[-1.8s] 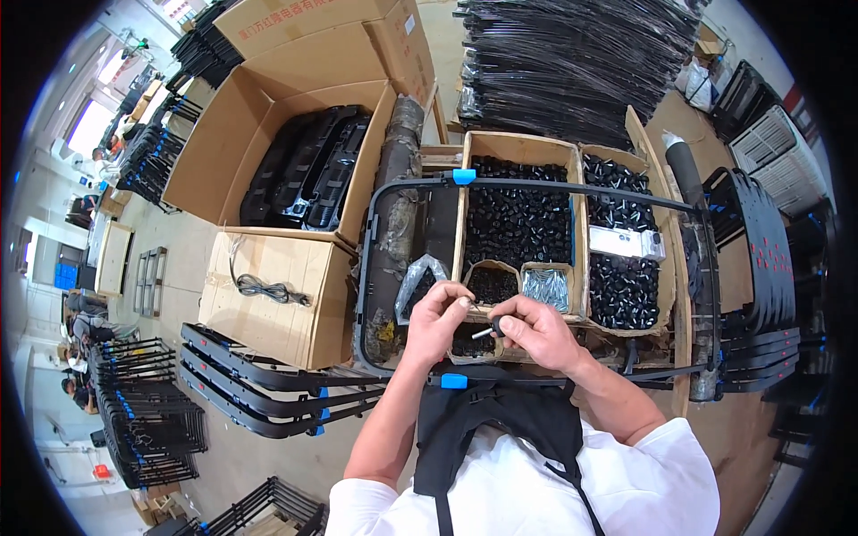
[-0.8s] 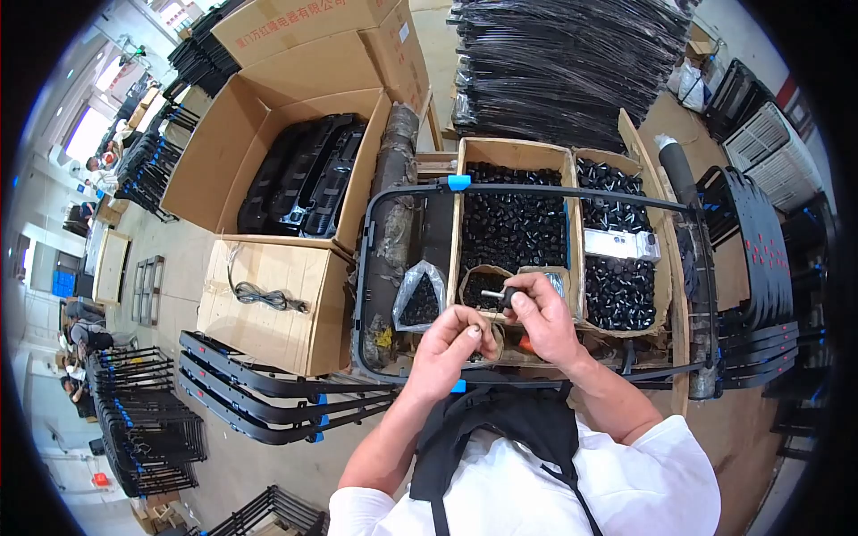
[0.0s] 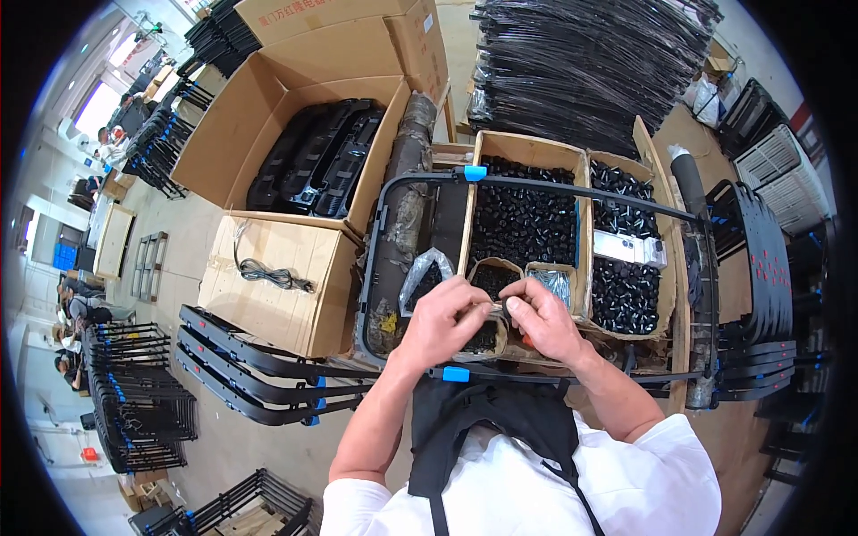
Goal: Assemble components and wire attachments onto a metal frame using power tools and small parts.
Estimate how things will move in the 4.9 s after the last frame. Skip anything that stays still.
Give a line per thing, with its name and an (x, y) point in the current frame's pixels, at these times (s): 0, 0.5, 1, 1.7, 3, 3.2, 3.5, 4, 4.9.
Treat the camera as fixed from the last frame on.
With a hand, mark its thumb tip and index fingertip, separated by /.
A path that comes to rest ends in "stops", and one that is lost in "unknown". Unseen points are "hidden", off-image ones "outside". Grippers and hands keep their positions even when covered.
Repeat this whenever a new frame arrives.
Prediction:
black knob with threaded metal bolt: (505, 310) (503, 323) (516, 307) (514, 303) (614, 199) (606, 184) (598, 185) (594, 178) (590, 177)
left hand: (485, 310)/(485, 304) (468, 301)/(468, 304) (480, 323)/(478, 324) (491, 327)/(495, 332) (398, 441)/(395, 435) (396, 441)/(395, 435) (385, 400)/(384, 394) (447, 340)/(446, 336) (449, 336)/(447, 335)
right hand: (511, 301)/(505, 298) (512, 307)/(503, 309) (528, 296)/(516, 297) (523, 301)/(519, 294) (612, 209)/(613, 194) (609, 193)/(605, 179) (603, 192)/(595, 182) (585, 176)/(594, 178) (591, 181)/(599, 169)

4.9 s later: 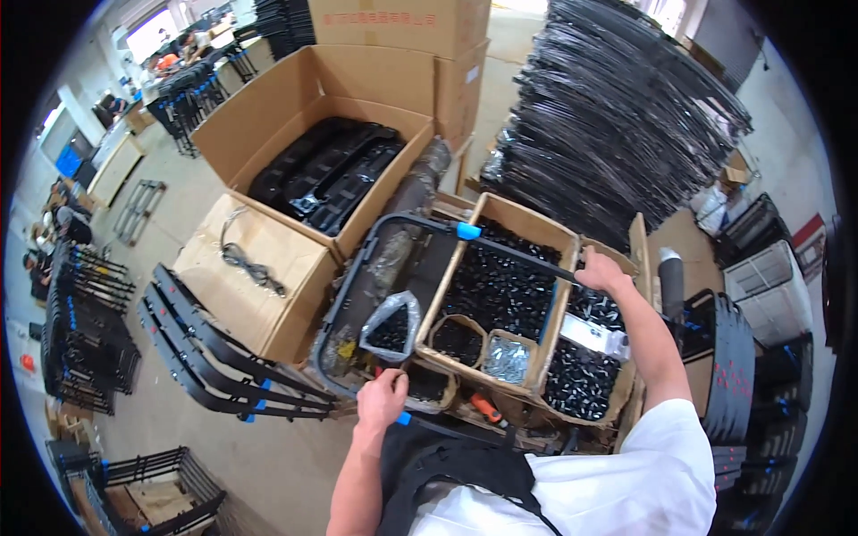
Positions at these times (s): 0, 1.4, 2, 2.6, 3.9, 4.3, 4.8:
black power cord with wire terminals: (249, 267) (249, 267) (249, 267) (249, 267) (262, 268) (268, 242) (396, 338)
left hand: (405, 376)/(403, 375) (403, 374)/(403, 372) (403, 373)/(402, 371) (403, 378)/(402, 375) (257, 255)/(250, 268) (272, 242)/(278, 244) (385, 364)/(392, 378)
right hand: (582, 268)/(593, 259) (595, 272)/(597, 271) (598, 277)/(600, 276) (596, 279)/(596, 278) (533, 342)/(535, 335) (502, 413)/(500, 410) (448, 286)/(432, 286)

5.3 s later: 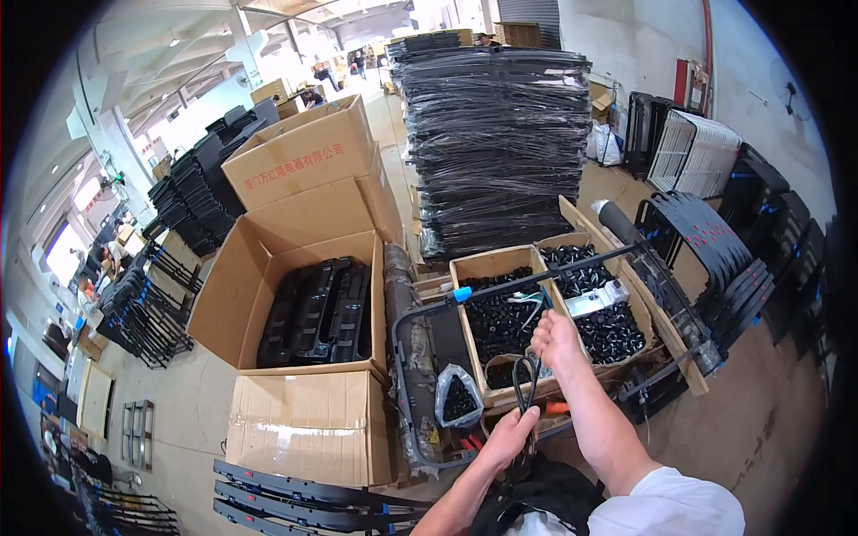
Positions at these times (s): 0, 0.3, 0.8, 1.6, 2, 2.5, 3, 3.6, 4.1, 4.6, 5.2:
black power cord with wire terminals: (526, 389) (552, 398) (581, 439) (565, 486) (518, 499) (484, 491) (478, 495) (485, 502) (486, 495) stops
left hand: (532, 409)/(531, 428) (546, 428)/(540, 447) (526, 510)/(506, 507) (492, 471)/(495, 462) (479, 471)/(466, 468) (454, 469)/(445, 464) (456, 470)/(451, 463) (460, 480)/(456, 475) (460, 477)/(465, 471) (457, 480)/(467, 476) (467, 471)/(473, 471)
right hand: (547, 309)/(544, 315) (564, 284)/(562, 288) (573, 337)/(567, 349) (556, 483)/(552, 479) (525, 494)/(525, 489) (502, 485)/(503, 484) (497, 489)/(500, 494) stops

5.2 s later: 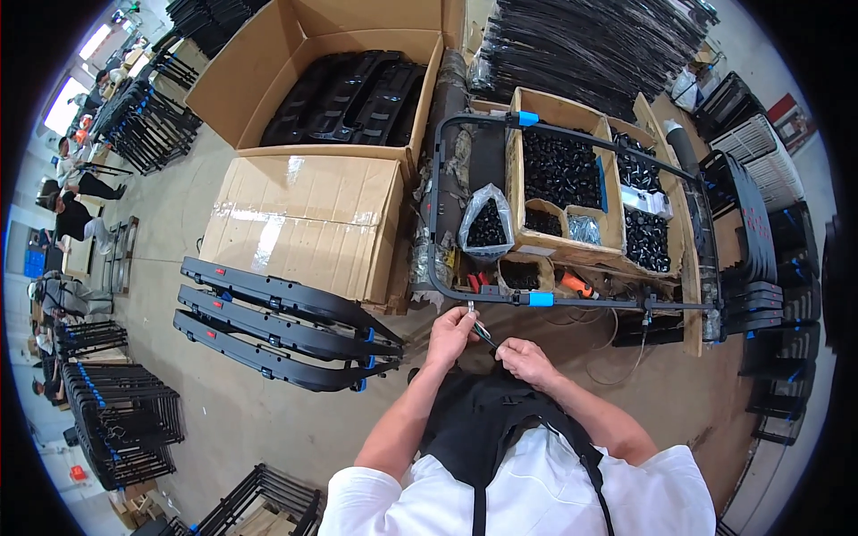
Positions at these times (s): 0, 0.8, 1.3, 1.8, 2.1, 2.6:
black power cord with wire terminals: (492, 344) (486, 340) (466, 328) (476, 337) (476, 325) (481, 320)
left hand: (472, 313)/(477, 315) (468, 305)/(474, 311) (460, 338)/(464, 337) (471, 355)/(477, 357) (474, 350)/(478, 356) (474, 343)/(480, 350)
right hand: (499, 350)/(499, 359) (492, 347)/(488, 356) (474, 327)/(466, 330) (484, 314)/(488, 313) (483, 274)/(489, 284) (482, 267)/(484, 274)

